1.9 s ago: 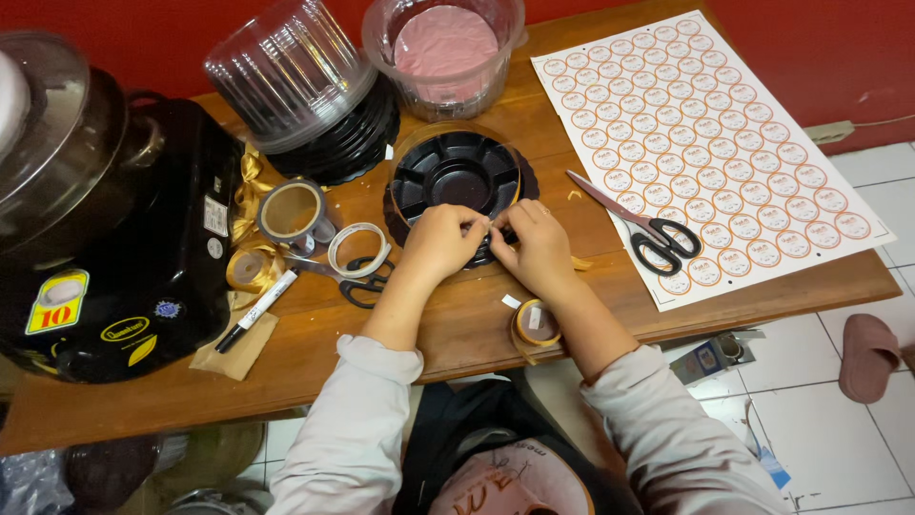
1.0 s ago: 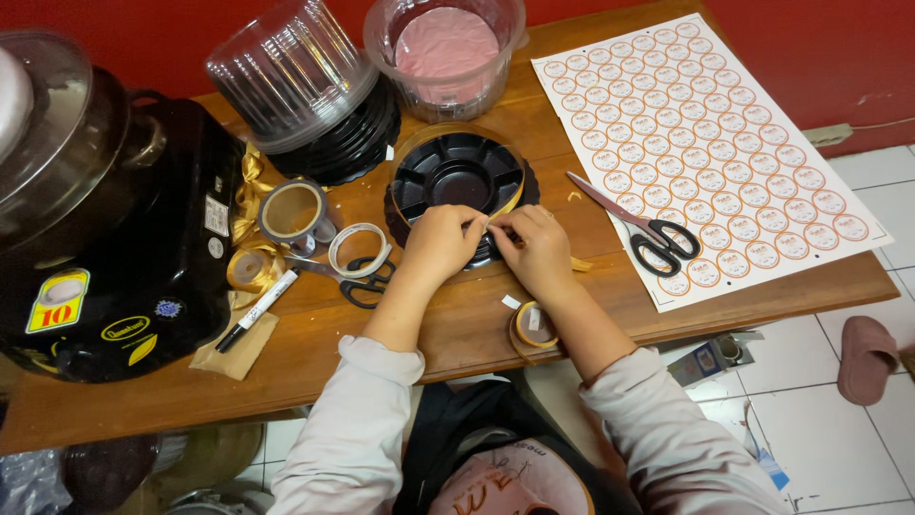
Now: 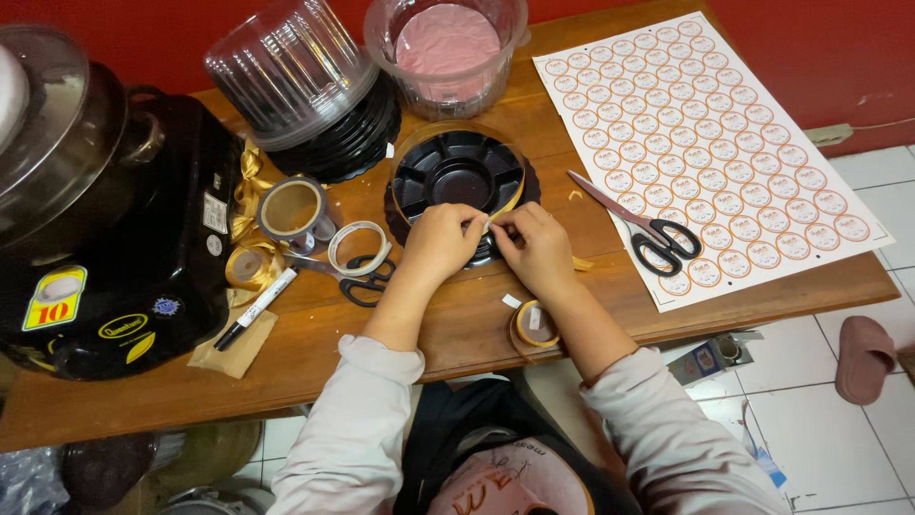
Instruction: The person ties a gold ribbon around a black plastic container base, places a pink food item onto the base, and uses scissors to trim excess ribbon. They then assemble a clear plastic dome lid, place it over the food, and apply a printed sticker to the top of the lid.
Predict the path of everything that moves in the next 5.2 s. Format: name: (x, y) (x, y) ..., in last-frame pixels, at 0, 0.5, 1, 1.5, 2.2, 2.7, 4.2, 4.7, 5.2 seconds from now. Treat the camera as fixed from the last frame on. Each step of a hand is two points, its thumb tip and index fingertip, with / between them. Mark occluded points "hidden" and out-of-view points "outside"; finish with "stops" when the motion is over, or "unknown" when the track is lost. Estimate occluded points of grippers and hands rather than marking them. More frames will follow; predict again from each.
gold ribbon bow: (579, 262) (579, 262) (579, 262) (579, 262) (579, 262) (579, 262) (535, 252) (530, 261) (517, 255)
left hand: (484, 220)/(485, 220) (484, 220)/(486, 221) (483, 221)/(486, 220) (483, 219)/(486, 220) (483, 221)/(486, 221) (482, 219)/(486, 219) (455, 234)/(465, 222) (483, 285)/(490, 272) (500, 269)/(470, 240)
right hand: (495, 226)/(496, 223) (491, 228)/(496, 226) (492, 225)/(497, 225) (487, 234)/(495, 236) (476, 278)/(487, 269) (487, 249)/(492, 242) (532, 235)/(536, 224) (532, 250)/(539, 237) (525, 244)/(528, 237)

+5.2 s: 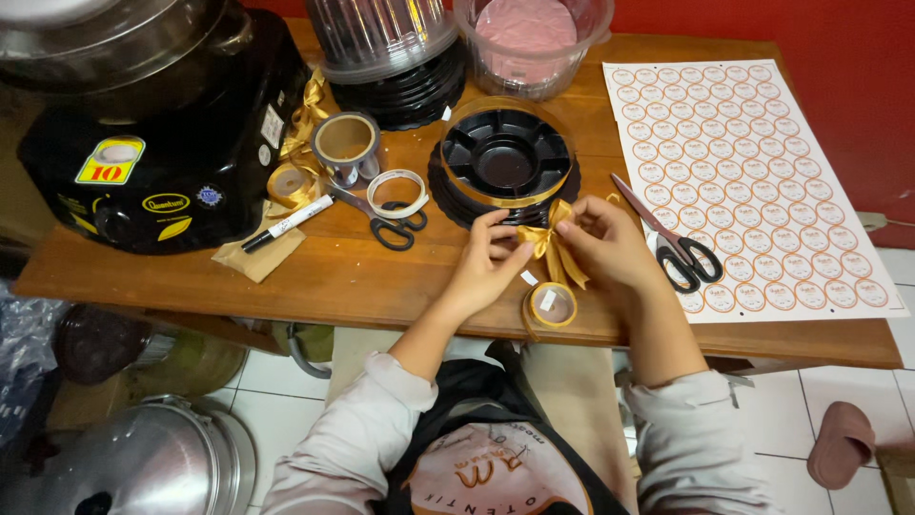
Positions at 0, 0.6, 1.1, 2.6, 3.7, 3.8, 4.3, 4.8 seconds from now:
gold ribbon bow: (549, 237) (523, 217) (519, 209) (527, 212) (526, 211) (524, 212) (512, 217) (501, 210)
left hand: (529, 248)/(505, 215) (510, 220)/(506, 207) (501, 220)/(495, 211) (523, 215)/(519, 201) (523, 224)/(518, 196) (513, 221)/(511, 197) (506, 212)/(501, 205) (477, 128)/(479, 116)
right hand: (557, 231)/(562, 226) (527, 218)/(528, 195) (529, 210)/(537, 190) (534, 210)/(544, 193) (534, 223)/(535, 180) (527, 224)/(530, 189) (520, 216)/(527, 209) (551, 160)/(550, 132)

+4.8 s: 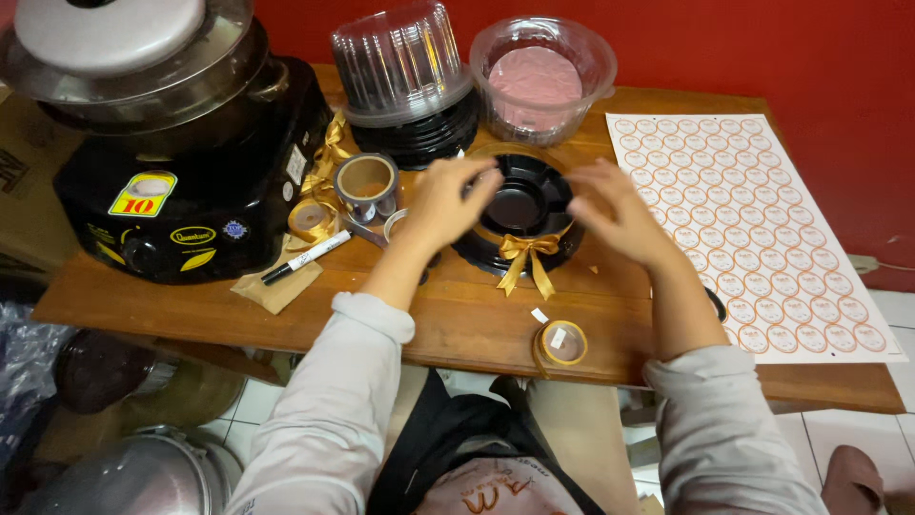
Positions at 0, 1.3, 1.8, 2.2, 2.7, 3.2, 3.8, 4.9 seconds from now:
round pink foil sheet: (535, 84) (535, 84) (535, 84) (534, 82) (533, 80) (544, 75) outside (516, 200)
left hand: (497, 175)/(498, 164) (452, 202)/(436, 166) (510, 102)/(501, 64) (518, 87)/(520, 62) (512, 87)/(502, 47) (530, 45)/(507, 33) (499, 15)/outside (471, 197)/(467, 162)
right hand: (566, 206)/(564, 179) (594, 184)/(588, 167) (592, 86)/(600, 58) (540, 102)/(542, 55) (543, 95)/(538, 50) (561, 52)/(563, 42) outside (558, 184)/(561, 173)

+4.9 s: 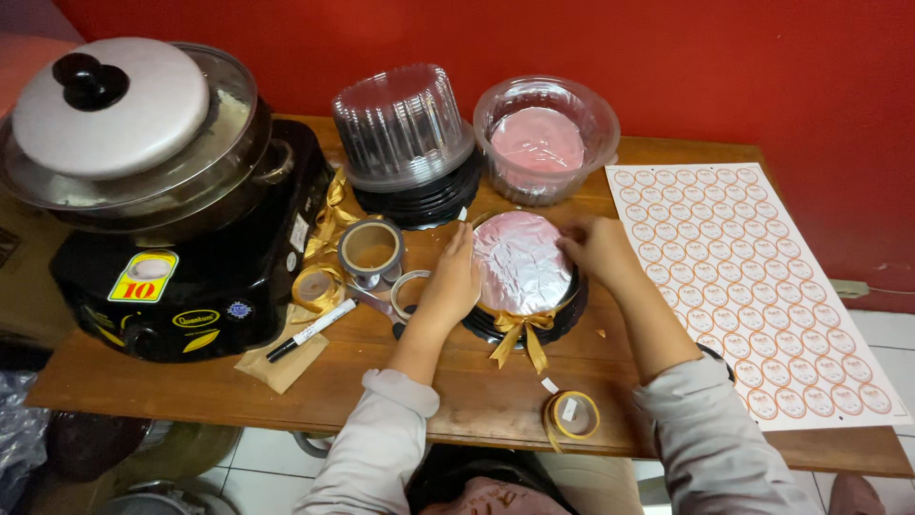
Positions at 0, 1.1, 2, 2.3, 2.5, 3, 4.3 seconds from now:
left hand: (476, 263)/(470, 226) (501, 299)/(499, 273) (479, 247)/(483, 214) (466, 241)/(464, 201) (451, 283)/(437, 246) (461, 307)/(448, 271) (440, 312)/(428, 275)
right hand: (560, 243)/(563, 230) (533, 302)/(520, 260) (561, 243)/(551, 217) (584, 239)/(581, 209) (612, 260)/(621, 232) (594, 295)/(597, 269) (555, 404)/(554, 362)

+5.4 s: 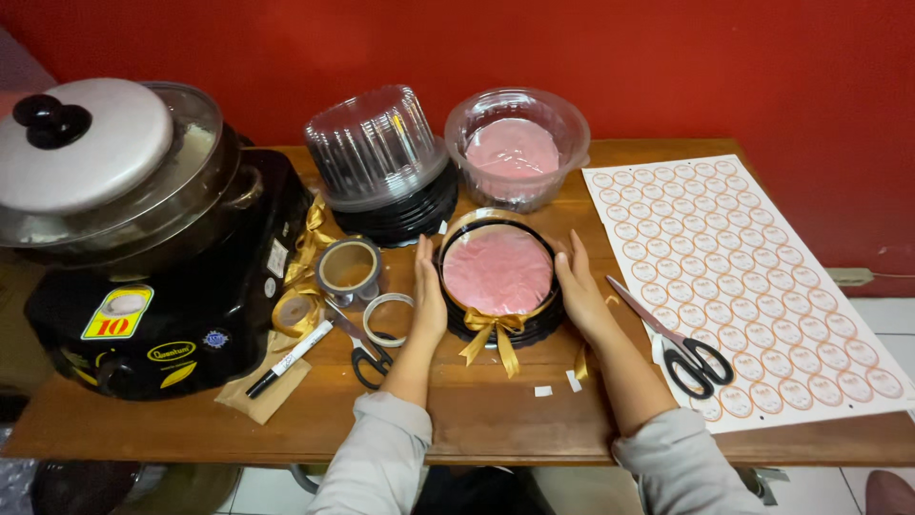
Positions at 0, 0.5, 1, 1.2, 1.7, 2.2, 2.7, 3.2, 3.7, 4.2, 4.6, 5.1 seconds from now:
left hand: (422, 262)/(420, 237) (438, 285)/(430, 254) (444, 286)/(431, 253) (445, 284)/(433, 252) (447, 286)/(440, 254) (444, 289)/(435, 254) (447, 287)/(438, 250) (448, 292)/(443, 255) (446, 288)/(442, 253) (385, 299)/(383, 269) (394, 338)/(412, 326) (369, 363)/(389, 352)
right hand: (559, 252)/(573, 229) (567, 254)/(556, 236) (570, 259)/(559, 236) (570, 260)/(560, 236) (568, 261)/(556, 239) (570, 260)/(558, 239) (581, 262)/(571, 237) (568, 270)/(561, 243) (582, 265)/(572, 242) (671, 332)/(677, 334) (682, 362)/(697, 347) (686, 364)/(709, 358)

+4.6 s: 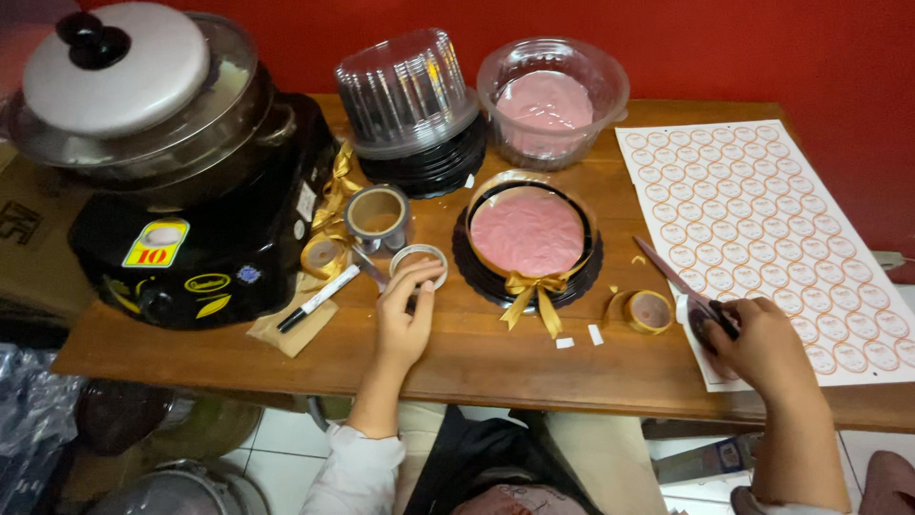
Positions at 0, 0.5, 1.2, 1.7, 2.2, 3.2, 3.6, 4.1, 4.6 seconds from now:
round black plastic container base: (528, 246) (528, 246) (529, 244) (544, 250) (553, 259) (546, 256) stops
large black-handled scissors: (689, 293) (697, 294) (672, 253) (675, 233) (671, 190) (655, 214) (633, 220) (603, 255) (578, 277)
left hand: (425, 280)/(443, 270) (400, 303)/(419, 294) (456, 225)/(432, 208) (451, 271)/(438, 245) (506, 328)/(484, 292) (533, 284)/(527, 287) (534, 281)/(528, 281) (534, 279)/(529, 281) (535, 274)/(532, 275)
right hand: (707, 325)/(724, 312) (713, 326)/(735, 323) (629, 253)/(622, 258) (635, 235)/(628, 242) (628, 193)/(622, 211) (627, 263)/(631, 251) (609, 272)/(614, 264) (572, 307)/(575, 298) (551, 321)/(553, 310)

